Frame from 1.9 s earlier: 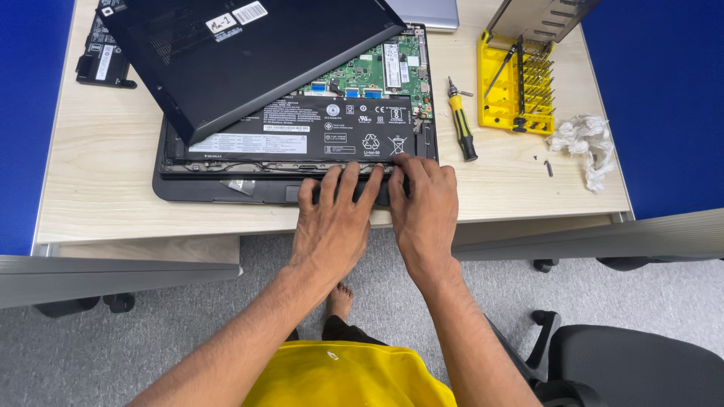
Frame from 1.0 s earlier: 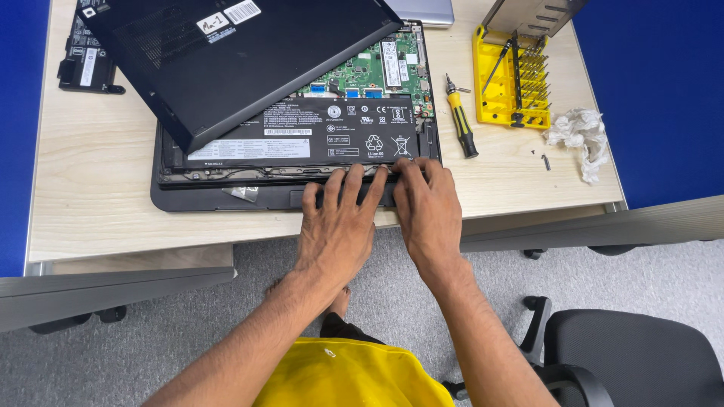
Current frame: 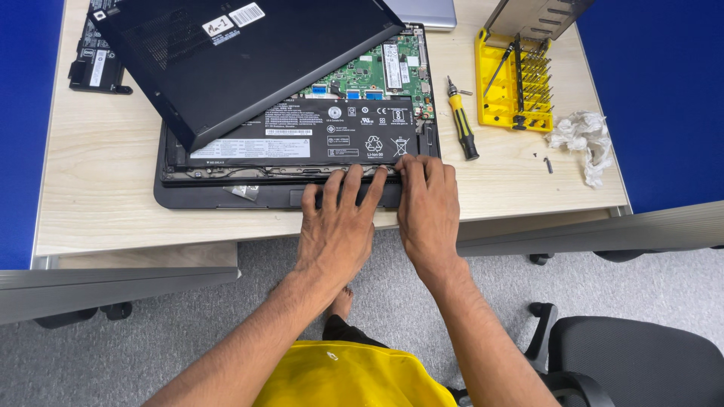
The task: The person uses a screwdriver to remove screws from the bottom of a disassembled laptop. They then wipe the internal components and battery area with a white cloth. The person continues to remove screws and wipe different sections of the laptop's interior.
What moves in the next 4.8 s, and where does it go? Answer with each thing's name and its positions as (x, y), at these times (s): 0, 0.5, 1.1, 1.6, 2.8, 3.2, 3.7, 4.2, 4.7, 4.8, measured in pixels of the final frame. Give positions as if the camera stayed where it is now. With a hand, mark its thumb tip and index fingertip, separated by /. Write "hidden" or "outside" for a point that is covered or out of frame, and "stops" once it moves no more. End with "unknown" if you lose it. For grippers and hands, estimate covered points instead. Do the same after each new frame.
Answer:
right hand: (407, 177)/(405, 160) (408, 173)/(404, 161) (402, 189)/(397, 164) (405, 189)/(400, 167) (413, 182)/(407, 168) (410, 180)/(406, 167) (404, 189)/(397, 165) (399, 195)/(393, 169) stops

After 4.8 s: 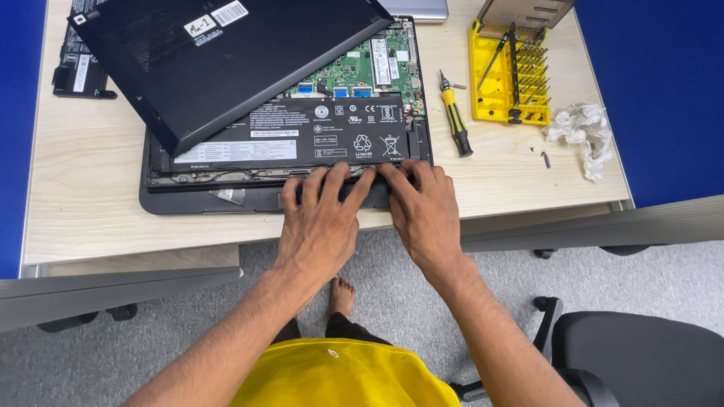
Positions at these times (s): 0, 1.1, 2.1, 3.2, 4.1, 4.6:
left hand: (350, 217)/(369, 175) (354, 216)/(373, 167) (350, 218)/(372, 174) (340, 213)/(377, 176) (360, 219)/(384, 180) (360, 218)/(385, 181)
right hand: (394, 193)/(383, 162) (395, 190)/(389, 171) (412, 189)/(391, 166) (409, 185)/(399, 168) (398, 180)/(408, 170) (397, 176)/(403, 171)

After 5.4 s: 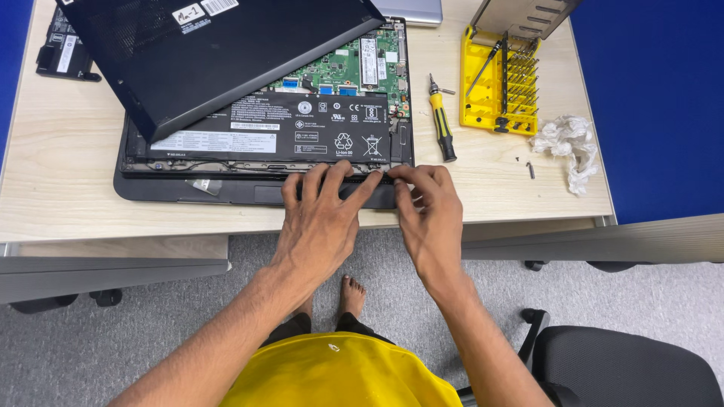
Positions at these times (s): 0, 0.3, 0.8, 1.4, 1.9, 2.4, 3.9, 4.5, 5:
yellow and black screwdriver: (440, 120) (440, 120) (440, 120) (440, 120) (444, 122) (474, 162) (562, 202) (567, 182) (568, 187)
small metal screwdriver bit: (431, 78) (431, 78) (431, 78) (431, 78) (432, 80) (446, 122) (494, 195) (476, 186) hidden
left hand: (352, 218)/(376, 178) (352, 216)/(376, 176) (353, 218)/(375, 175) (358, 220)/(370, 176) (361, 215)/(374, 177) (357, 217)/(370, 178) (467, 197)/(480, 192) (458, 194)/(463, 181) (445, 197)/(473, 163)
right hand: (400, 184)/(395, 169) (392, 192)/(389, 169) (391, 175)/(397, 170) (389, 170)/(412, 173) (440, 156)/(437, 139) (460, 174)/(465, 155) (568, 199)/(551, 198) (523, 178)/(536, 181) (531, 179)/(526, 194)

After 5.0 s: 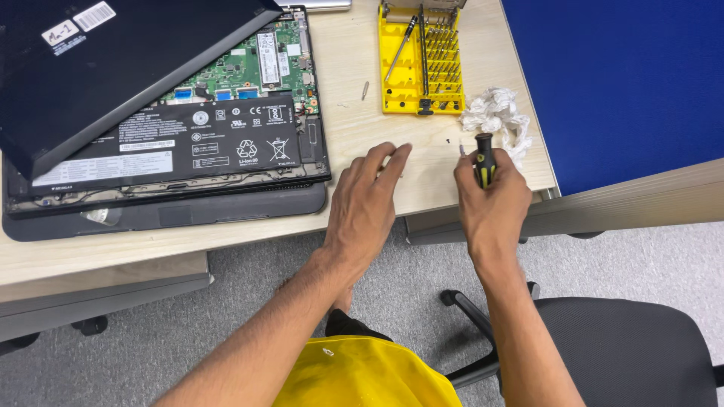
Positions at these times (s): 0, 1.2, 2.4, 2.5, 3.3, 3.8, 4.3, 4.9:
yellow and black screwdriver: (484, 165) (462, 146) (382, 140) (378, 140) (372, 136) (377, 137) (373, 133) (370, 137)
small metal screwdriver bit: (462, 150) (348, 152) (316, 165) (312, 165) (313, 168) (316, 167) (317, 167) (307, 159)
left hand: (382, 188)/(404, 149) (341, 161)/(343, 151) (305, 204)/(301, 180) (305, 203)/(300, 179) (307, 202)/(302, 173) (307, 200)/(303, 170) (307, 206)/(311, 175) (283, 224)/(285, 192)
right hand: (466, 158)/(466, 174) (496, 122)/(464, 136) (345, 144)/(347, 140) (340, 147)/(342, 143) (332, 150)/(336, 143) (339, 147)/(341, 143) (333, 148)/(338, 143) (329, 142)/(335, 139)

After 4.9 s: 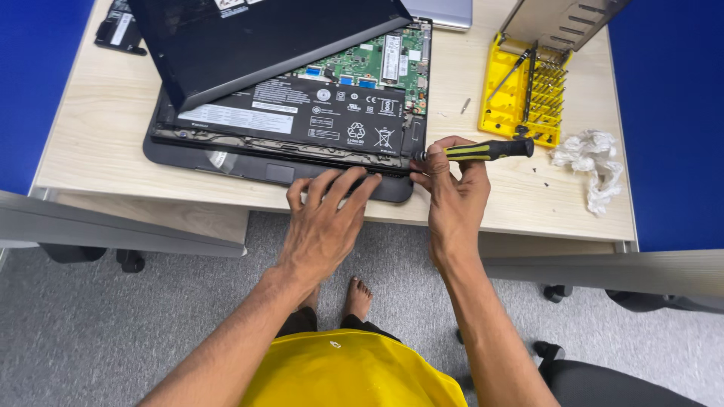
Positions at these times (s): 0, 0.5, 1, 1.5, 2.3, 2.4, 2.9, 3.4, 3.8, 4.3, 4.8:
yellow and black screwdriver: (473, 151) (315, 156) (291, 164) (294, 158) (298, 147) (306, 147) (319, 139) (322, 108) stops
small metal screwdriver bit: (407, 157) (258, 146) (246, 143) (247, 141) (251, 138) (256, 139) (267, 139) (269, 137) (268, 138) stops
left hand: (360, 211)/(374, 182) (217, 163)/(222, 141) (232, 153)/(250, 142) (231, 152)/(253, 143) (225, 152)/(258, 143) stops
right hand: (435, 147)/(436, 146) (279, 160)/(283, 145) (259, 158)/(265, 141) (263, 154)/(271, 141) (266, 142)/(271, 137) (273, 144)/(277, 138) (286, 140)/(293, 159) (296, 104)/(296, 136) (294, 107)/(294, 137) stops

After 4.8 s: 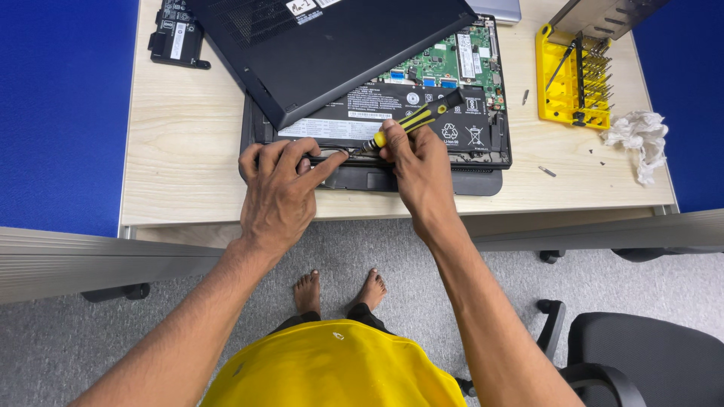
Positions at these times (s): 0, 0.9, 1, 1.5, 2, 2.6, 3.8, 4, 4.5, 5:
yellow and black screwdriver: (415, 120) (416, 128) (411, 134) (420, 143) (416, 138) (365, 154) (356, 161) (357, 163) (404, 141) (419, 131)
right hand: (390, 123)/(383, 147) (389, 131)/(379, 147) (381, 139)/(376, 141) (389, 146)/(380, 149) (388, 142)/(382, 146) (366, 174)/(371, 143) (360, 183)/(366, 147) (363, 183)/(365, 146) (390, 162)/(380, 159) (392, 132)/(385, 133)

